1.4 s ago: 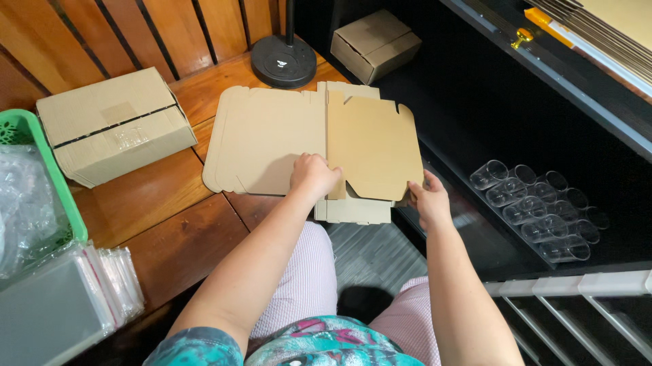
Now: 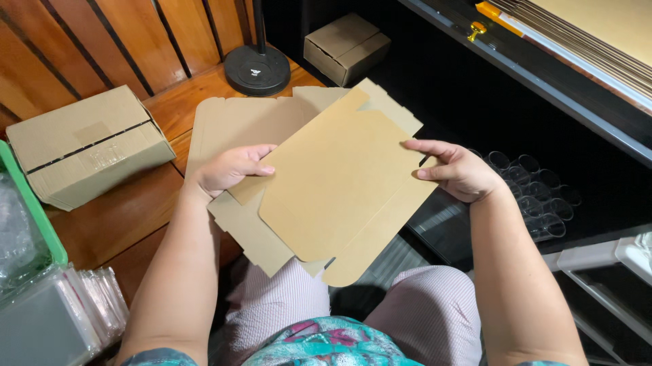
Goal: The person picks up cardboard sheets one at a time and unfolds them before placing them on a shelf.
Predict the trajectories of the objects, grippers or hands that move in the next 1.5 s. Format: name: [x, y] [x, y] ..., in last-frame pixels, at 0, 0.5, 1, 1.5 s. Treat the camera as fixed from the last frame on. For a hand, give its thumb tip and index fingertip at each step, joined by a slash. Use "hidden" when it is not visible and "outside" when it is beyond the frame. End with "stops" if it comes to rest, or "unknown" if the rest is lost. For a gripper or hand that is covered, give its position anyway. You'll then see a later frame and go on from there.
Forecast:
flat tan die-cut cardboard sheet: [324, 183] [331, 105] [398, 74] outside
left hand: [277, 170]/[292, 155] [205, 133]/[245, 123] [292, 116]/[285, 99] outside
right hand: [417, 174]/[409, 141] [414, 147]/[430, 110] [483, 157]/[508, 107] outside

